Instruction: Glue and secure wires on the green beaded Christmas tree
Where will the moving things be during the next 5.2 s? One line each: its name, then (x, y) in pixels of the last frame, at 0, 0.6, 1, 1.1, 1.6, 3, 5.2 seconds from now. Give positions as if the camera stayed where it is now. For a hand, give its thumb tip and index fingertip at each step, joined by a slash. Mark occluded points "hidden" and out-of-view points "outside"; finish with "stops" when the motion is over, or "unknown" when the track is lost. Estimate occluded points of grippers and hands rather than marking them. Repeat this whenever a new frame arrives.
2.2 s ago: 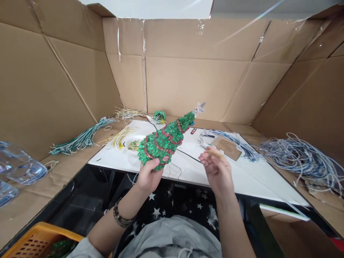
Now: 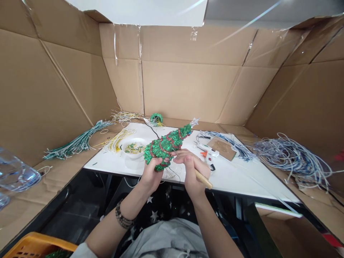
green beaded Christmas tree: (167, 147) (161, 149) (174, 145) (180, 142) (182, 143) (169, 142) (144, 131)
wooden-handled awl: (201, 177) (201, 155) (207, 151) (213, 145) (215, 143) (229, 192) hidden
left hand: (163, 158)/(162, 146) (169, 164)/(160, 157) (178, 174)/(174, 162) (165, 164)/(164, 156) (154, 149)/(158, 150) (162, 155)/(160, 143) (134, 141)/(139, 136)
right hand: (187, 156)/(175, 163) (196, 138)/(186, 139) (198, 125)/(188, 129) (203, 122)/(192, 126) (204, 124)/(195, 126) (221, 172)/(218, 178) unknown

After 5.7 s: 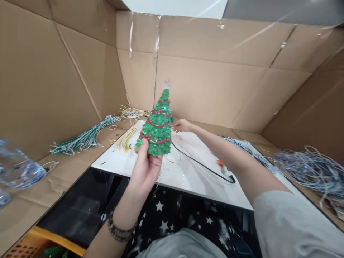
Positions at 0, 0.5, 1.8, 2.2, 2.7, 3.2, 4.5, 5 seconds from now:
green beaded Christmas tree: (159, 128) (154, 125) (158, 126) (170, 133) (176, 135) (178, 137) (182, 140) (183, 140)
yellow and white wire: hidden (173, 136) (193, 120) (251, 166) (237, 147) (223, 148) (223, 195) (216, 208)
left hand: (146, 138)/(147, 128) (139, 136)/(143, 126) (150, 137)/(148, 126) (165, 143)/(163, 133) (171, 145)/(169, 138) (173, 146)/(170, 137) (176, 146)/(176, 145) (178, 147)/(179, 149)

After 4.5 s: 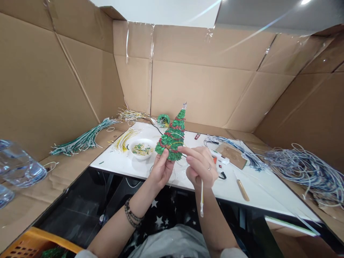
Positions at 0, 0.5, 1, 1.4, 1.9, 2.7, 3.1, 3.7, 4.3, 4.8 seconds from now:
green beaded Christmas tree: (174, 139) (175, 139) (175, 140) (178, 141) (178, 141) (180, 143) (183, 144) (191, 145) (205, 147) (201, 147)
yellow and white wire: (202, 183) (195, 194) (214, 175) (200, 167) (199, 173) (210, 170) (199, 158) (197, 149) (178, 161) (174, 163)
left hand: (168, 145)/(168, 144) (170, 146)/(171, 148) (169, 146)/(169, 141) (172, 148)/(172, 146) (173, 149)/(173, 148) (177, 153)/(174, 145) (179, 154)/(178, 149) (170, 146)/(180, 149) (171, 152)/(170, 149) (168, 151)/(167, 151)
right hand: (188, 168)/(184, 159) (185, 194)/(172, 175) (202, 168)/(193, 151) (190, 155)/(185, 146) (190, 163)/(183, 149) (196, 151)/(183, 146) (183, 153)/(203, 131) (188, 149)/(202, 139) (206, 150)/(215, 140) (200, 152)/(213, 140)

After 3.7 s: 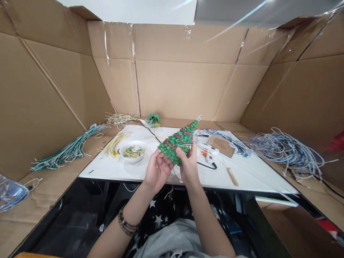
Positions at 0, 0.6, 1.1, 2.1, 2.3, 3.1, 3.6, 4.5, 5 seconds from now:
green beaded Christmas tree: (180, 143) (192, 143) (189, 144) (178, 146) (176, 148) (175, 150) stops
yellow and white wire: (185, 146) (169, 160) (165, 163) hidden hidden hidden hidden hidden hidden
left hand: (160, 146)/(170, 148) (162, 152)/(161, 149) (158, 152)/(157, 152) (179, 160)/(171, 163) (179, 159)/(174, 153) (176, 158)/(173, 149) (178, 159)/(178, 149) (178, 161)/(174, 157) (180, 161)/(176, 160)
right hand: (177, 147)/(190, 135) (193, 146)/(202, 135) (187, 148)/(200, 135) (174, 155)/(187, 136) (172, 157)/(186, 136) (170, 161)/(186, 137) (170, 163)/(186, 138) (170, 164)/(185, 138) (174, 162)/(190, 137)

